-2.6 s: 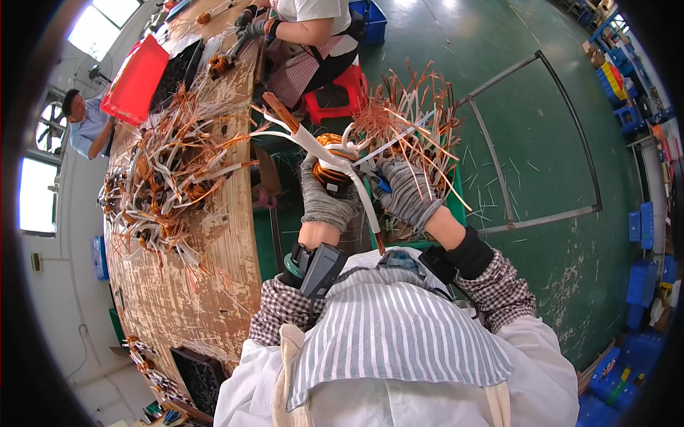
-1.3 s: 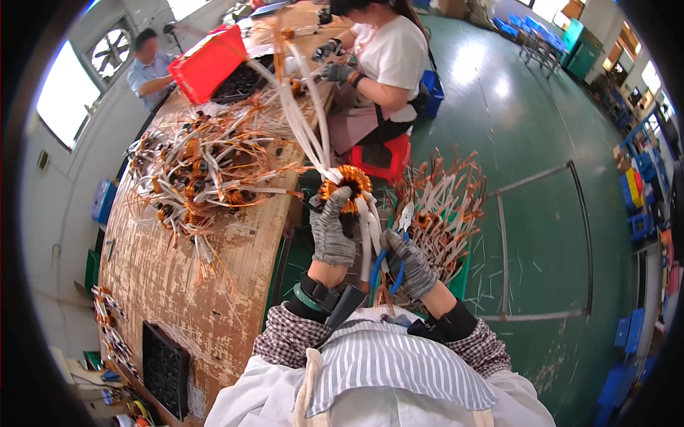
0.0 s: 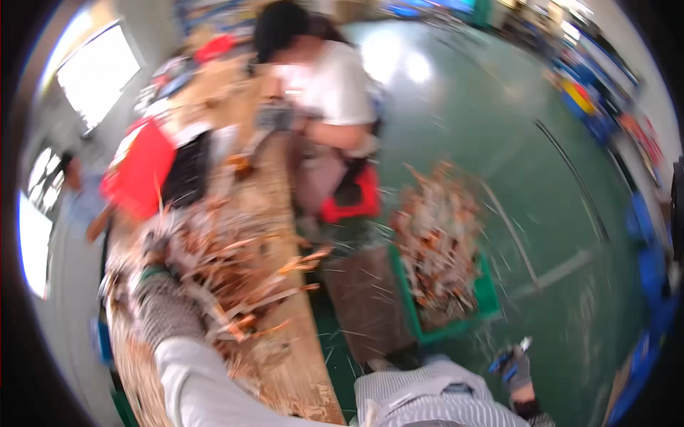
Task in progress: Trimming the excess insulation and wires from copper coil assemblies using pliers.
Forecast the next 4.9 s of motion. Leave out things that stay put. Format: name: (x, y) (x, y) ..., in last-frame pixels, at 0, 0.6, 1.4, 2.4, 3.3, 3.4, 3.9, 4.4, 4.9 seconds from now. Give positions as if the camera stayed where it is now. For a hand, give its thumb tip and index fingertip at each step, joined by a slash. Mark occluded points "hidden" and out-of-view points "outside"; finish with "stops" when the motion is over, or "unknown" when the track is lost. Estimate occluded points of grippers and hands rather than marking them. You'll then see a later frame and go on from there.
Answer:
blue-handled cutting pliers: (511, 354) (495, 350) (496, 384) (569, 226) (495, 267) (487, 271) (481, 286) (477, 278) (503, 274)
copper coil with white-sleeved leads: hidden hidden (440, 283) (528, 297) (449, 326) (449, 327) (451, 326) (453, 325) (367, 259)
left hand: (213, 186)/(203, 193) (350, 277)/(340, 264) (427, 293)/(431, 286) (383, 300)/(399, 297) (445, 361)/(435, 293) (452, 361)/(434, 294) unknown
right hand: (515, 345)/(510, 352) (490, 344)/(485, 353) (492, 375)/(488, 382) (580, 200)/(568, 231) (503, 270)/(504, 250) (497, 275)/(494, 252) (496, 284)/(489, 263) (485, 282)/(485, 267) (496, 272)/(498, 264)

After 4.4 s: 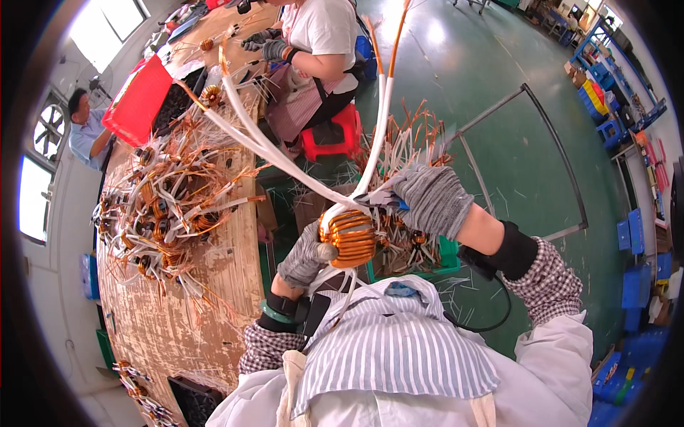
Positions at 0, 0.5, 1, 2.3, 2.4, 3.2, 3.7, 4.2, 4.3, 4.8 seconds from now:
blue-handled cutting pliers: (391, 201) (438, 213) (448, 113) (449, 187) (465, 174) (405, 198) (397, 197) (404, 223) (391, 174) (368, 218)
copper coil with white-sleeved leads: (347, 236) (283, 164) (318, 174) (334, 183) (334, 182) (344, 187) (349, 186) (337, 180) (349, 217) (284, 326)
left hand: (329, 256)/(354, 214) (268, 176)/(292, 155) (292, 178)/(321, 168) (313, 181)/(333, 173) (314, 180)/(332, 173) (323, 190)/(339, 178) (330, 183)/(345, 177) (350, 187)/(324, 174) (364, 231)/(335, 205) (287, 351)/(260, 322)
right hand: (400, 207)/(402, 191) (427, 208)/(434, 202) (425, 127)/(431, 120) (427, 188)/(431, 187) (435, 181)/(438, 185) (412, 198)/(416, 171) (405, 196)/(402, 174) (392, 211)/(387, 198) (375, 185)/(362, 169) (366, 204)/(355, 201)

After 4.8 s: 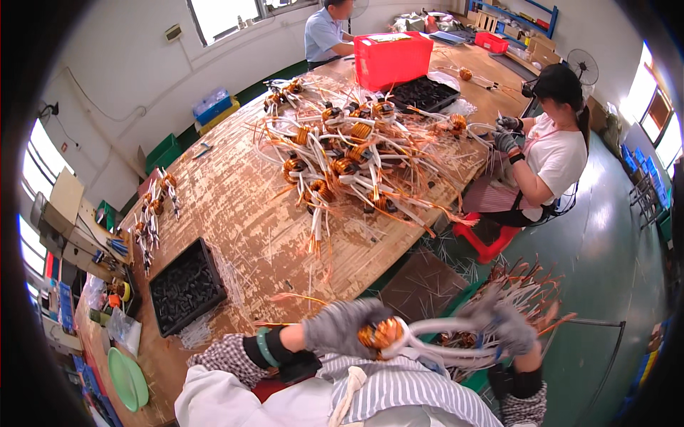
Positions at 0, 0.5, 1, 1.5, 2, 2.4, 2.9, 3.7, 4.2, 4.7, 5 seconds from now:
blue-handled cutting pliers: (496, 326) (521, 354) (446, 411) (498, 310) (498, 332) (545, 351) (561, 396) (514, 343) (512, 345) (532, 371) (525, 396)
copper coil with white-sleeved leads: (383, 335) (309, 136) hidden hidden hidden hidden hidden hidden hidden hidden hidden
copper coil with white-sleeved leads: hidden hidden hidden hidden (502, 314) (537, 327) (506, 362) (474, 345) (479, 349) (492, 326) (498, 272)
left hand: (377, 354)/(382, 320) (291, 135)/(300, 140) (312, 158)/(302, 153) (348, 319)/(339, 302) (372, 344)/(371, 333) (496, 339)/(515, 307) (496, 381)/(511, 350) (469, 367)/(484, 332) (474, 369)/(485, 337) (487, 347)/(495, 315) (490, 290)/(495, 267)
right hand: (506, 318)/(498, 308) (529, 348)/(522, 343) (450, 395)/(446, 399) (507, 300)/(501, 302) (510, 321)/(506, 320) (546, 345)/(541, 348) (558, 392)/(534, 394) (523, 373)/(528, 356) (525, 384)/(533, 365) (536, 363)/(531, 364) (531, 384)/(523, 387)

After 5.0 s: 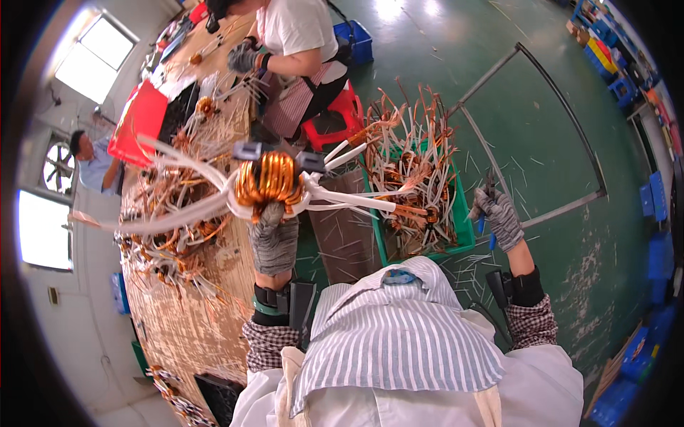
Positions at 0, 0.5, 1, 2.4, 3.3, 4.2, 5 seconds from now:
blue-handled cutting pliers: (488, 205) (450, 207) (405, 181) (424, 184) (428, 181) (475, 200) (449, 270)
copper coil with white-sleeved leads: (268, 184) (317, 171) (346, 175) (366, 185) (375, 187) (368, 177) (120, 206)
left hand: (272, 208)/(271, 180) (298, 174)/(321, 157) (323, 168)/(358, 161) (347, 180)/(382, 174) (362, 183)/(386, 177) (378, 182)/(370, 172) (116, 206)/(112, 207)
right hand: (478, 192)/(477, 200) (439, 212)/(438, 203) (405, 184)/(416, 171) (426, 182)/(436, 164) (424, 176)/(424, 161) (456, 204)/(446, 200) (359, 177)/(360, 190)

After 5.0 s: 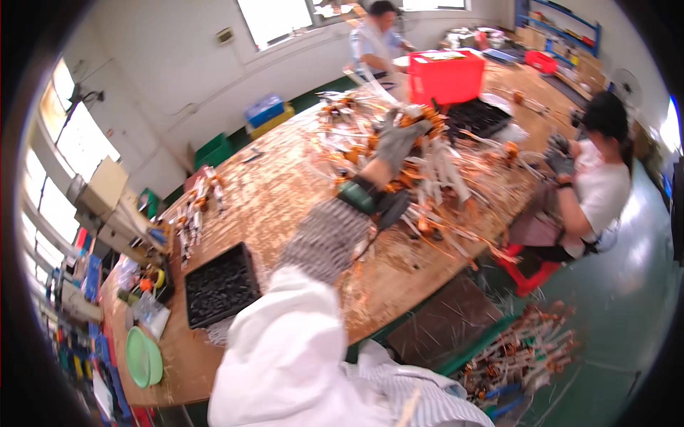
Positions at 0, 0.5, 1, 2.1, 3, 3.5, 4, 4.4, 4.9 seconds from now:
blue-handled cutting pliers: outside outside outside outside (510, 399) (515, 396) (512, 398) (516, 397) (509, 398)
copper coil with white-sleeved leads: hidden hidden hidden (506, 385) (505, 374) (502, 382) (498, 384) (496, 384) (488, 378)
left hand: (424, 121)/(408, 108) (350, 102)/(348, 90) (473, 374)/(481, 371) (520, 376)/(500, 378) (493, 400)/(519, 364) (490, 409)/(517, 370) (486, 408)/(510, 372) (484, 408)/(509, 373) (485, 401)/(496, 368)
right hand: (530, 347)/(520, 354) outside outside outside (504, 407)/(506, 389) (507, 411)/(510, 386) (504, 411)/(505, 388) (507, 414)/(511, 391) (501, 408)/(506, 401)

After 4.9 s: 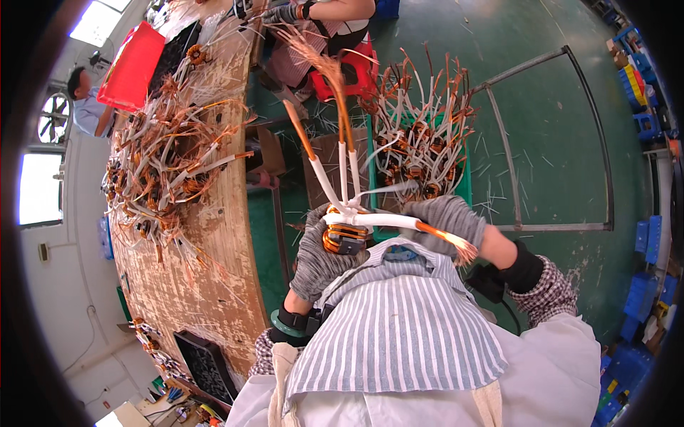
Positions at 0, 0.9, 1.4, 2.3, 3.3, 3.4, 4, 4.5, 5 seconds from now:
blue-handled cutting pliers: (411, 213) (427, 204) (403, 205) (417, 211) (413, 213) (413, 212) (450, 202) (430, 174) (435, 193)
copper coil with white-sleeved leads: (346, 232) (340, 243) (345, 255) (351, 255) (359, 242) (359, 242) (278, 176) (306, 169) (294, 174)
left hand: (369, 255)/(348, 211) (359, 264)/(338, 217) (366, 281)/(349, 227) (360, 290)/(365, 231) (376, 269)/(369, 224) (376, 268)/(368, 223) (242, 202)/(275, 159) (271, 179)/(302, 154) (331, 210)/(313, 170)
right hand: (414, 232)/(414, 218) (424, 225)/(418, 221) (411, 206)/(392, 178) (423, 209)/(413, 194) (419, 220)/(419, 194) (419, 219)/(420, 193) (440, 203)/(437, 205) (426, 187)/(422, 177) (429, 200)/(445, 167)

